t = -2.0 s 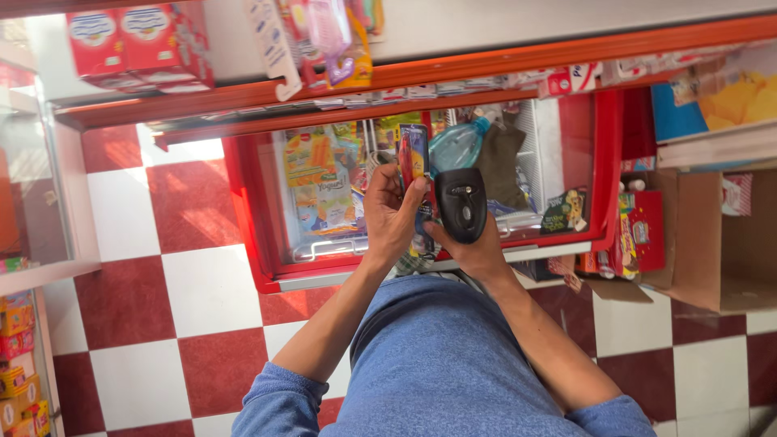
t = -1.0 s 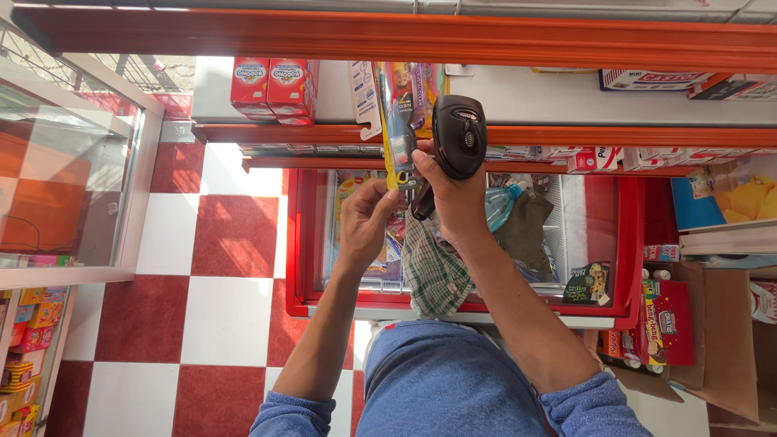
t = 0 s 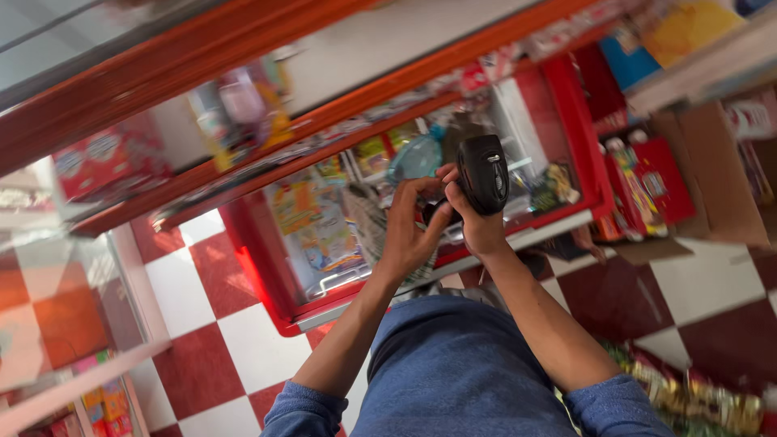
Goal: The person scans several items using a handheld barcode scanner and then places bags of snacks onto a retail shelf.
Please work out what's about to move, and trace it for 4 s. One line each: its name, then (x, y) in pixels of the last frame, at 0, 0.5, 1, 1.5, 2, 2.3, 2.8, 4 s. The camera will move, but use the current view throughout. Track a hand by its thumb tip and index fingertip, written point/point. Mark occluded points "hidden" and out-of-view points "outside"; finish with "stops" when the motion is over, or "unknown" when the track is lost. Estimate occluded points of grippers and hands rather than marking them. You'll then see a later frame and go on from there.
black handheld barcode scanner: (481, 176) (584, 297) (625, 298) (599, 272) (554, 264) (559, 265) (565, 277) (569, 260)
bunch of toothbrush packs: hidden hidden (675, 290) (675, 290) (617, 277) (608, 279) (608, 292) (671, 299)
left hand: (437, 202)/(431, 190) (557, 324)/(565, 289) (608, 317)/(619, 286) (583, 297)/(598, 295) (554, 295)/(561, 287) (559, 297)/(566, 287) (565, 307)/(572, 298) (563, 288)/(570, 282)
right hand: (448, 187)/(448, 180) (566, 300)/(566, 280) (641, 332)/(630, 325) (604, 304)/(607, 304) (561, 292)/(594, 290) (557, 297)/(588, 295) (567, 303)/(583, 304) (643, 300)/(654, 295)

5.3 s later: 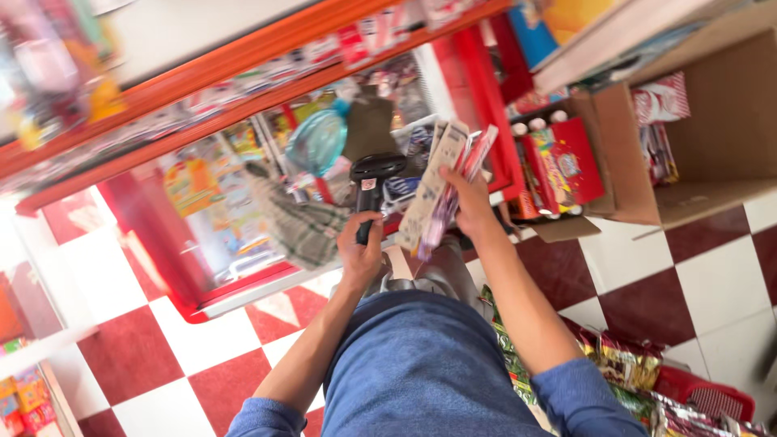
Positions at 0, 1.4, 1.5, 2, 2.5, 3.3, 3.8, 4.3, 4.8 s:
black handheld barcode scanner: (373, 182) (462, 199) (465, 202) (445, 195) (445, 183) (336, 196) (318, 196) (322, 194) (275, 167)
bunch of toothbrush packs: (446, 188) (401, 167) (402, 167) (420, 160) (429, 160) stops
blue and yellow toothbrush pack: hidden (398, 163) (398, 162) (396, 150) (398, 177) (309, 165) (312, 162) (254, 144) (162, 105)
left hand: (378, 222)/(379, 217) (396, 219)/(396, 197) (393, 208)/(393, 188) (396, 197)/(402, 159) (379, 201)/(381, 173) (316, 185)/(314, 171) (323, 195)/(313, 177) (263, 169)/(269, 163) (156, 176)/(137, 138)
right hand: (444, 171)/(449, 158) (443, 201)/(448, 191) (445, 201)/(449, 195) (429, 201)/(429, 190) (417, 191)/(424, 181) (313, 218)/(317, 210) (295, 219)/(299, 212) (293, 229)/(305, 205) (242, 205)/(246, 182)

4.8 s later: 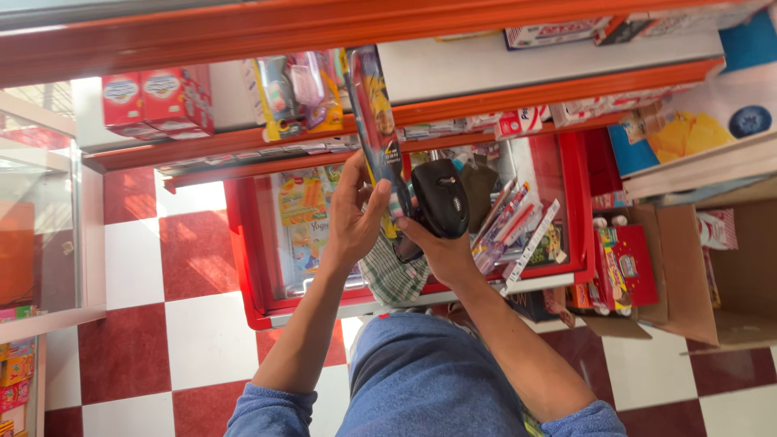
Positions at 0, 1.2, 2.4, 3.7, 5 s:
black handheld barcode scanner: (439, 199) (379, 130) (544, 278) (521, 246) (565, 242)
blue and yellow toothbrush pack: (376, 131) (331, 97) (340, 107) stops
purple and white Ciptadent toothbrush pack: (532, 243) (532, 243) (542, 247) (495, 235) (446, 233)
green checked cloth: (392, 272) (392, 272) (392, 272) (392, 272) (500, 249)
left hand: (384, 181)/(374, 150) (320, 138)/(333, 148) (520, 282)/(520, 259) (497, 242)/(509, 221) (459, 228)/(465, 222)
right hand: (402, 222)/(409, 205) (346, 147)/(349, 123) (520, 279)/(524, 278) (497, 255)/(500, 255) (525, 246)/(534, 229)

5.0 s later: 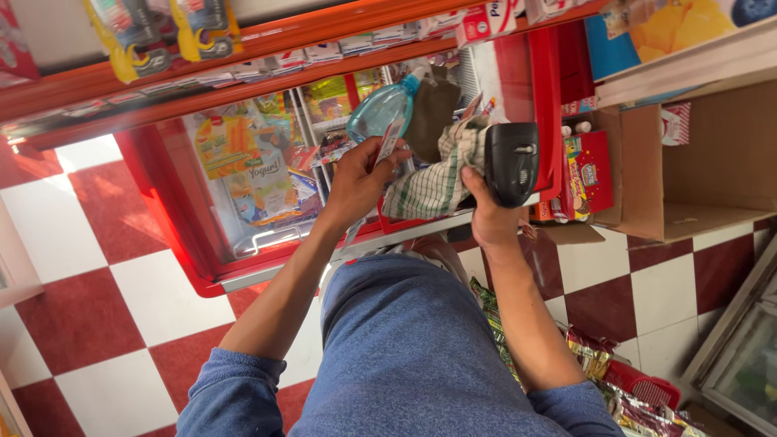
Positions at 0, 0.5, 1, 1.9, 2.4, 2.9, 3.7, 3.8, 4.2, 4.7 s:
black handheld barcode scanner: (511, 164) (426, 204) (448, 170) (372, 106) (306, 44) (291, 7) (516, 163) (523, 176) (506, 174) (541, 166)
purple and white Ciptadent toothbrush pack: (380, 164) (405, 140) (365, 172) (261, 43) (193, 10) outside (193, 12) stops
green checked cloth: (439, 180) (407, 235) (405, 182) (401, 166) stops
left hand: (393, 158)/(400, 149) (400, 119)/(424, 122) (336, 123)/(371, 122) (302, 145)/(287, 104) (228, 93)/(233, 95) (192, 48)/(219, 61) (465, 185)/(462, 172) (476, 192)/(474, 168) (476, 193)/(485, 162) (495, 173)/(479, 151)
right hand: (467, 173)/(477, 151) (406, 221)/(422, 183) (420, 182)/(433, 165) (325, 134)/(327, 110) (256, 78)/(264, 44) (240, 44)/(236, 1) (490, 166)/(495, 163) (500, 177)/(506, 173) (494, 179)/(491, 176) (525, 177)/(521, 171)

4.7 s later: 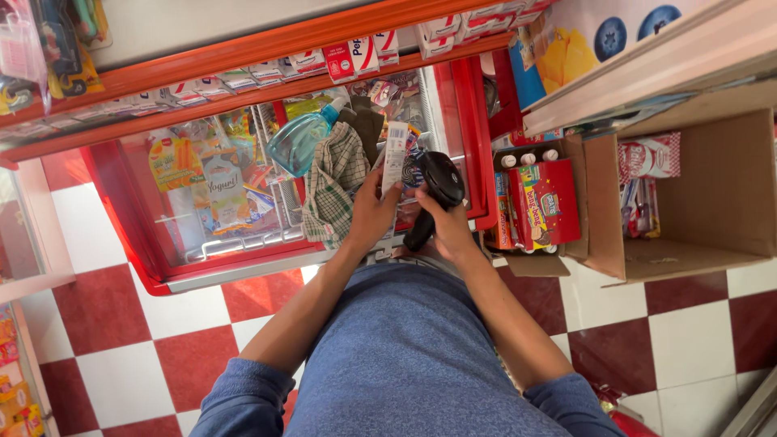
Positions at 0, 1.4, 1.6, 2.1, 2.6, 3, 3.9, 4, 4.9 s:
black handheld barcode scanner: (438, 183) (286, 180) (206, 137) (53, 55) (47, 45) (220, 96) (410, 163) (412, 160) (395, 145)
purple and white Ciptadent toothbrush pack: (393, 164) (190, 135) (104, 95) outside outside outside stops
red and orange toothbrush pack: (386, 138) (386, 138) (386, 138) (386, 138) (386, 138) (386, 138) (388, 147) (382, 145) (350, 204)
left hand: (397, 188)/(389, 165) (222, 218)/(163, 180) (156, 216)/(119, 180) outside/(22, 118) outside/(5, 115) (158, 137)/(193, 160) (373, 181)/(370, 154) (370, 179)/(366, 157) (351, 206)/(353, 187)
right hand: (419, 193)/(420, 187) (267, 218)/(266, 198) (187, 179)/(187, 150) (33, 100)/(35, 80) (27, 91)/(28, 65) (199, 127)/(201, 112) (388, 171)/(395, 165) (389, 170)/(395, 166) (358, 164)/(367, 151)

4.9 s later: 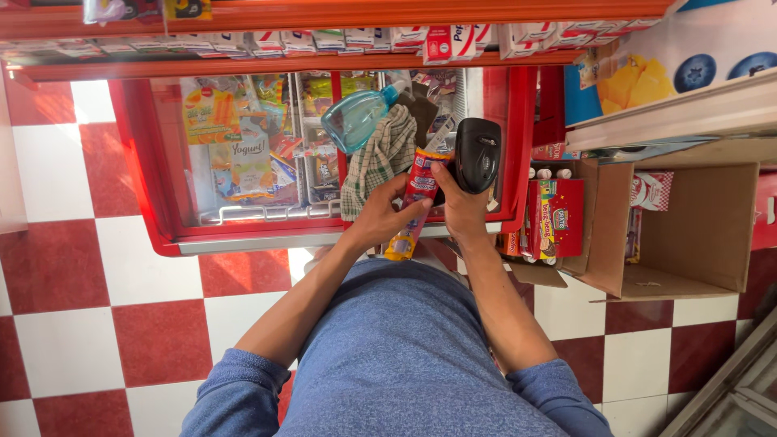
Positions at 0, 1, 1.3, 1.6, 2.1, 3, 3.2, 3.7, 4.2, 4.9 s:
black handheld barcode scanner: (477, 155) (392, 182) (384, 185) (388, 183) (361, 155) outside outside outside (463, 152) (500, 173)
red and orange toothbrush pack: (415, 204) (370, 175) (368, 182) (354, 185) (294, 110) outside outside outside stops
white toothbrush pack: (439, 136) (439, 136) (439, 136) (439, 136) (439, 136) (439, 136) (439, 136) (439, 136) (439, 136) (467, 141)
left hand: (428, 207)/(427, 189) (367, 167)/(371, 161) (365, 173)/(368, 167) (351, 171)/(352, 162) (277, 135)/(269, 114) (135, 3)/(156, 11) outside outside/(166, 31) (410, 158)/(407, 158) (450, 158)/(451, 127)
right hand: (437, 168)/(447, 157) (373, 205)/(375, 199) (364, 207)/(367, 202) (362, 206)/(368, 196) (323, 192)/(328, 167) (203, 29)/outside (203, 21)/outside (234, 25)/outside (436, 157)/(440, 150) (474, 175)/(480, 167)

